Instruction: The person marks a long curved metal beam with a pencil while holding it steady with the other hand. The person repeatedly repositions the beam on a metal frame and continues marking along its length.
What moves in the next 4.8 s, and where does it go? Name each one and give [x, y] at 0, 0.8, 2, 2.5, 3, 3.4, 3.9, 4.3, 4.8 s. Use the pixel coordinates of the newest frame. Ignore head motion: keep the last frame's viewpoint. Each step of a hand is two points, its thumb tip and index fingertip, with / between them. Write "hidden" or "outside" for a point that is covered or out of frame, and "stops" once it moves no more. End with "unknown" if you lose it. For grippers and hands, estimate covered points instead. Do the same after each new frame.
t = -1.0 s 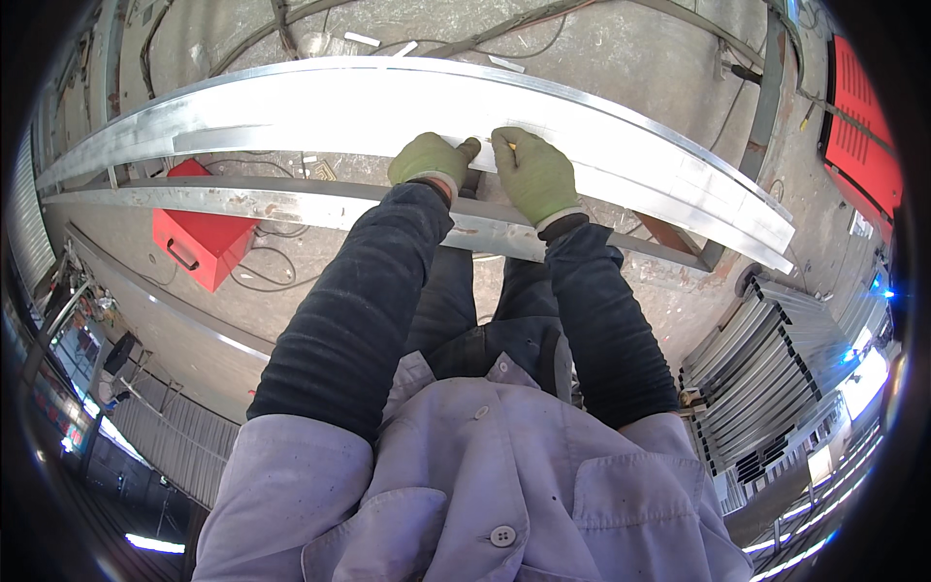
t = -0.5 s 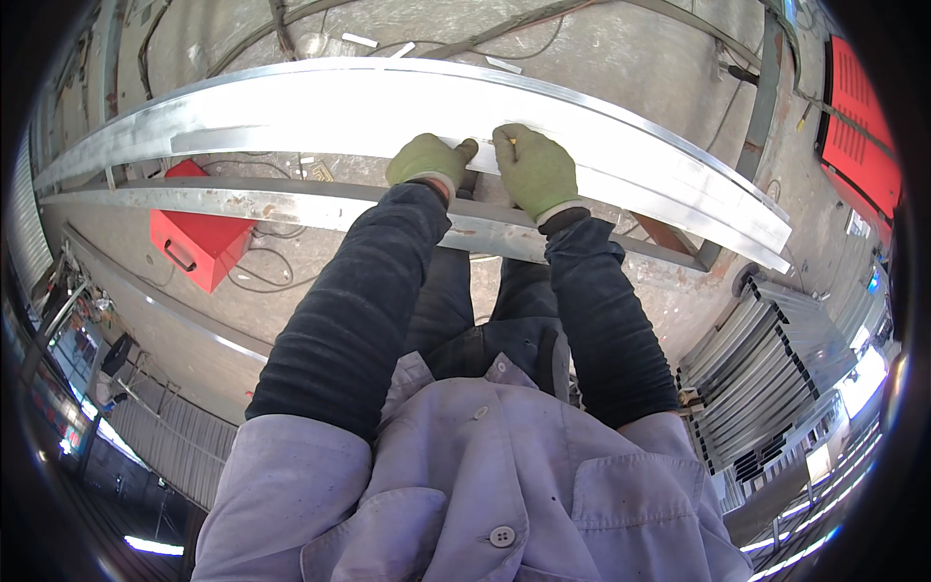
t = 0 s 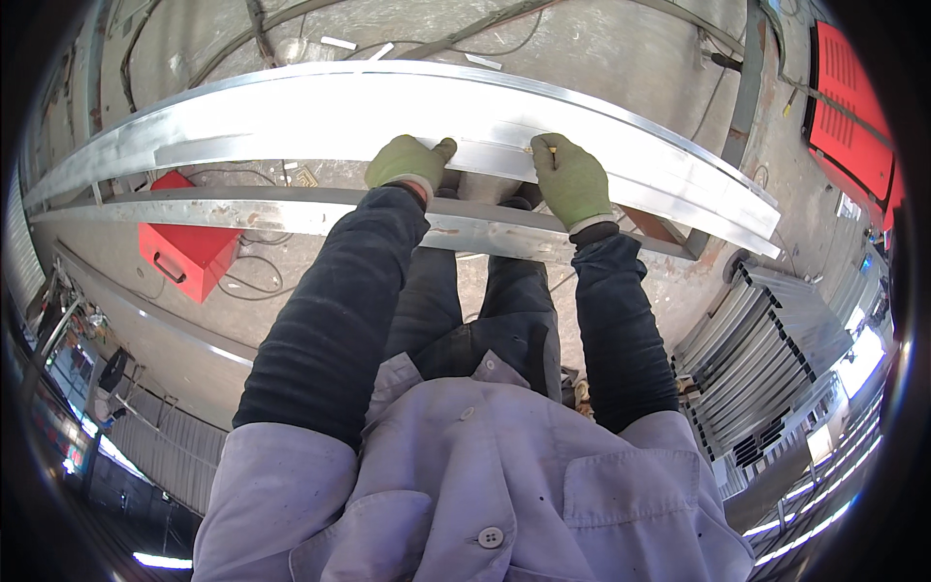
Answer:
small yellow pencil: [553, 151] [591, 160] [636, 165] [654, 171] [702, 187] [736, 203] [743, 204] [711, 195] [737, 209]
long narrow aluminium bar: [463, 156] [462, 154] [538, 168] [533, 168] [520, 165] stops
left hand: [450, 143]/[417, 164] [445, 141]/[413, 160] [529, 162]/[483, 167] [516, 159]/[468, 162] [489, 156]/[441, 160] [485, 155]/[439, 162] [483, 157]/[436, 163] [483, 154]/[441, 164] [485, 157]/[445, 167]
right hand: [536, 145]/[540, 146] [579, 150]/[582, 154] [632, 166]/[633, 169] [653, 168]/[651, 174] [703, 185]/[698, 194] [735, 202]/[730, 207] [740, 200]/[737, 209] [710, 192]/[706, 199] [736, 202]/[731, 215]

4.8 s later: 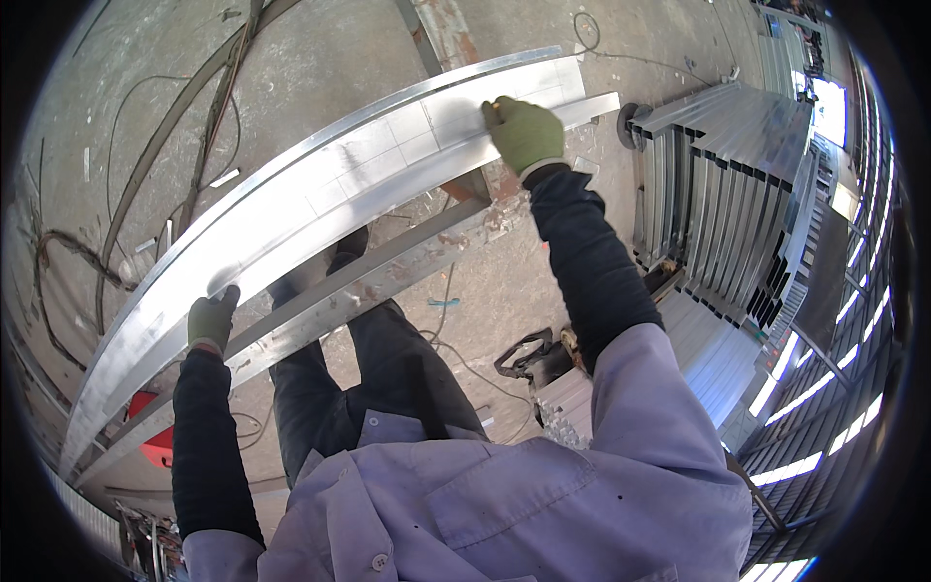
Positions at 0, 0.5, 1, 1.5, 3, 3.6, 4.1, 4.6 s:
small yellow pencil: [496, 108] [553, 80] [571, 77] [555, 80] [593, 73] [456, 120] [449, 238] [473, 368]
long narrow aluminium bar: [279, 260] [276, 267] [276, 266] [276, 265] [274, 268] [272, 268] [263, 260] [276, 299]
left hand: [234, 288]/[223, 314] [232, 301]/[217, 313] [232, 290]/[221, 316] [232, 291]/[220, 316] [232, 292]/[219, 317] [228, 292]/[217, 317] [235, 296]/[212, 286] [259, 329]/[242, 318]
right hand: [483, 104]/[499, 118] [542, 78]/[554, 90] [559, 75]/[570, 84] [543, 81]/[555, 89] [580, 71]/[590, 78] [441, 123]/[458, 135] [436, 232]/[442, 244] [464, 366]/[466, 376]

